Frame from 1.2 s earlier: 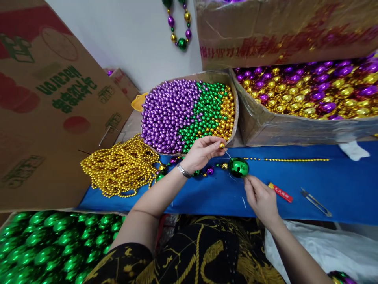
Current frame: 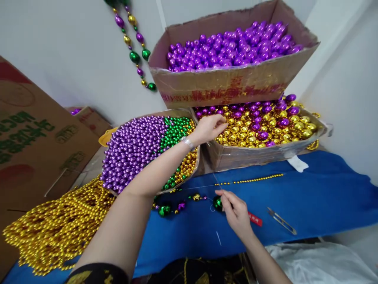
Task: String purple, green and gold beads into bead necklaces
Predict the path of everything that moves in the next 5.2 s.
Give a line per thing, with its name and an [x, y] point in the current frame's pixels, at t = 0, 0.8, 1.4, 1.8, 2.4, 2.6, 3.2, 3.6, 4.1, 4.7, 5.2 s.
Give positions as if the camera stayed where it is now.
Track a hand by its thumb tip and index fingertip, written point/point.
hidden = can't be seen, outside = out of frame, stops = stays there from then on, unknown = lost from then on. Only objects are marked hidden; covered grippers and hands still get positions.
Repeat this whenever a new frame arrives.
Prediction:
long beading needle: [217, 181] [210, 180] [203, 187] [204, 192] [196, 184] [195, 185] [186, 186] [190, 187] [206, 180] [214, 175] [217, 175]
purple, green and gold bead strand: [165, 211] [169, 210] [167, 213] [146, 210] [158, 213] [158, 213] [157, 214] [159, 214] [163, 211] [172, 205] [164, 209]
purple oval bead: hidden [195, 160] [186, 170] [187, 180] [203, 194] [202, 194] [196, 198] [199, 198] [216, 194] [225, 189] [226, 191]
small green bead: hidden hidden hidden hidden hidden hidden [170, 177] [175, 177] [211, 186] [219, 182] [221, 182]
left hand: [225, 128]/[226, 129] [194, 158]/[196, 152] [183, 166]/[185, 162] [188, 183]/[188, 174] [166, 174]/[168, 169] [151, 167]/[155, 165] [169, 177]/[173, 174] [174, 179]/[177, 173] [219, 132]/[221, 132] [225, 131]/[231, 126] [229, 135]/[231, 126]
right hand: [222, 197]/[215, 193] [222, 201]/[216, 196] [215, 205]/[209, 200] [211, 207]/[207, 203] [207, 206]/[205, 203] [206, 206]/[204, 203] [201, 209]/[199, 206] [204, 207]/[201, 204] [221, 201]/[217, 204] [230, 196]/[225, 199] [229, 201]/[226, 202]

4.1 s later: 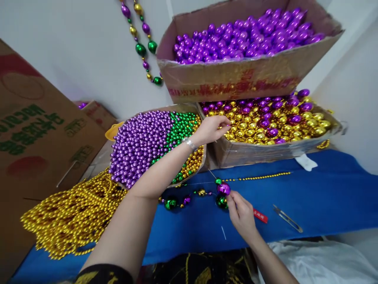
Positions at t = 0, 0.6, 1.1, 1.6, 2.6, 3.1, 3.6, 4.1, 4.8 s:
long beading needle: [213, 175] [222, 171] [225, 170] [205, 178] hidden hidden hidden hidden hidden
purple, green and gold bead strand: [172, 204] [180, 199] [173, 202] [161, 198] [166, 203] [165, 204] [167, 206] [167, 206] [159, 201]
purple oval bead: [224, 189] [234, 184] [234, 186] [213, 194] [211, 192] [206, 192] [206, 196] [200, 200] [216, 204]
small green bead: [219, 181] [225, 179] [229, 178] [210, 183] [209, 183] [205, 184] [202, 187] [199, 190] hidden
gold oval bead: hidden hidden [235, 125] [194, 167] [194, 179] [188, 183] [200, 182] [187, 185] [208, 191]
small purple bead: hidden hidden hidden hidden hidden hidden hidden [173, 173] [197, 186]
left hand: [228, 128]/[230, 127] [233, 127]/[239, 122] [239, 130]/[242, 122] [188, 157]/[200, 163] [195, 177]/[197, 172] [192, 182]/[192, 175] [158, 169]/[159, 167] [171, 172]/[174, 169] [199, 188]/[199, 183]
right hand: [229, 196]/[224, 199] [237, 192]/[232, 195] [237, 197]/[233, 198] [220, 204]/[217, 202] [218, 203]/[216, 199] [213, 202]/[213, 198] [208, 203]/[210, 202] [208, 208]/[208, 208] [220, 206]/[223, 201]

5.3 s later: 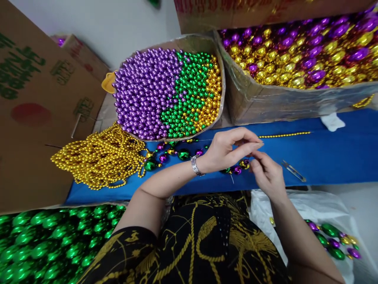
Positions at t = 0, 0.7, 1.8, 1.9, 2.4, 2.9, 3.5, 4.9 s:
long beading needle: hidden [258, 136] [241, 142] [239, 142] [238, 146] [244, 143] [228, 152] [226, 154]
purple oval bead: [237, 170] [239, 168] [234, 162] stops
gold oval bead: [245, 164] [239, 150] stops
left hand: [259, 146]/[261, 147] [237, 168]/[237, 160] [210, 152]/[214, 152] [212, 151]/[216, 149] [221, 149]/[220, 149] [215, 150]/[213, 150] [222, 155]/[223, 154] [222, 155]/[223, 154]
right hand: [250, 161]/[245, 154] [263, 152]/[257, 150] [232, 145]/[233, 147] [235, 142]/[236, 144] [240, 149]/[241, 151] [244, 148]/[244, 150] [232, 155]/[233, 159] [230, 156]/[230, 160]

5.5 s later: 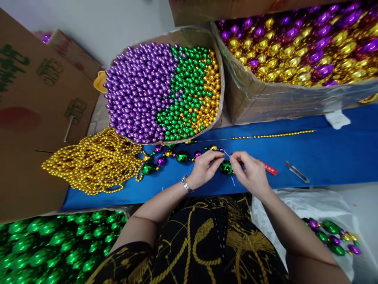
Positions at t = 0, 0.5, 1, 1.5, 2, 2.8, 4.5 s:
left hand: [223, 160]/[225, 156] [223, 162]/[229, 157] [223, 161]/[232, 155] [222, 159]/[232, 153] [222, 159]/[233, 153] [225, 154]/[230, 152] [178, 168]/[179, 164]
right hand: [232, 159]/[230, 161] [229, 158]/[228, 152] [232, 155]/[232, 152] [236, 151]/[235, 153] [234, 151]/[235, 147] [239, 154]/[232, 151] unknown

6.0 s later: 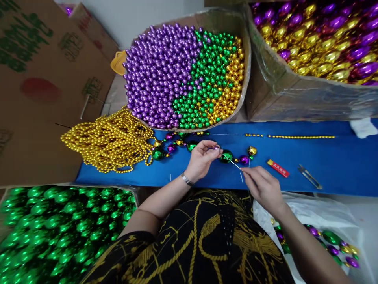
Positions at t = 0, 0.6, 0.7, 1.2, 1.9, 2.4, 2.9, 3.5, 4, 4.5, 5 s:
long beading needle: [233, 163] [237, 140] [238, 138] [243, 134] [259, 117] [260, 112] [286, 106] [219, 146] [220, 149] [227, 153] [227, 130]
purple, green and gold bead strand: [193, 147] [193, 148] [192, 148] [194, 147] [192, 148] [191, 148] [189, 150] [174, 144] [173, 142] [184, 143] [193, 148]
small purple bead: [217, 148] [241, 145] [241, 141] [246, 136] hidden hidden hidden hidden hidden hidden hidden
large green oval bead: hidden hidden hidden hidden hidden hidden [108, 162] [195, 131] [195, 129] [211, 141] [239, 145]
left hand: [220, 151]/[214, 145] [236, 136]/[234, 136] [237, 129]/[234, 130] [240, 127]/[239, 128] [90, 165]/[88, 165] [134, 209]/[132, 206] [89, 156]/[103, 149] [184, 124]/[191, 120] [185, 123]/[200, 125] [214, 146]/[210, 131] [216, 107]/[219, 101]
right hand: [245, 175]/[238, 170] [243, 151]/[240, 148] [245, 144]/[242, 142] [249, 138]/[244, 133] [256, 140]/[255, 134] [258, 138]/[259, 131] [270, 136]/[273, 127] [241, 166]/[234, 160] [239, 166]/[233, 159] [236, 163]/[230, 158] [247, 157]/[245, 157]

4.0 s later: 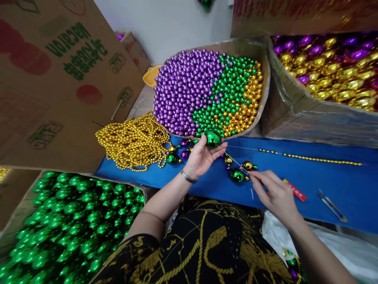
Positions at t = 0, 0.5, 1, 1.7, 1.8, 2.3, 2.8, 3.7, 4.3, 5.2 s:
long beading needle: [234, 161] [241, 166] [243, 143] [264, 136] [262, 135] [261, 139] [262, 136] hidden hidden hidden
purple, green and gold bead strand: [190, 148] [200, 151] [208, 156] [212, 156] [212, 157] [215, 157] [215, 155] [209, 149] [214, 154] [211, 156]
large green oval bead: [213, 139] [228, 152] [255, 159] [276, 153] [276, 152] [274, 154] [277, 150] [281, 152] [276, 159] [276, 166]
small gold bead: hidden hidden hidden [257, 114] [256, 119] [255, 125] [256, 121] [282, 141] hidden hidden
left hand: [205, 133]/[217, 135] [230, 157]/[227, 142] [235, 121]/[238, 116] [257, 112]/[259, 111] [258, 117]/[259, 117] [256, 121]/[260, 121] [258, 117]/[263, 118] [281, 143]/[282, 141] [289, 146]/[292, 147] [278, 163]/[280, 151]
right hand: [253, 180]/[247, 173] [250, 177]/[244, 171] [262, 173]/[260, 172] [282, 169]/[280, 166] [281, 168]/[279, 165] [282, 168]/[280, 165] [286, 167]/[280, 164] [277, 161]/[276, 160] [277, 158]/[273, 151] [294, 153]/[290, 149]

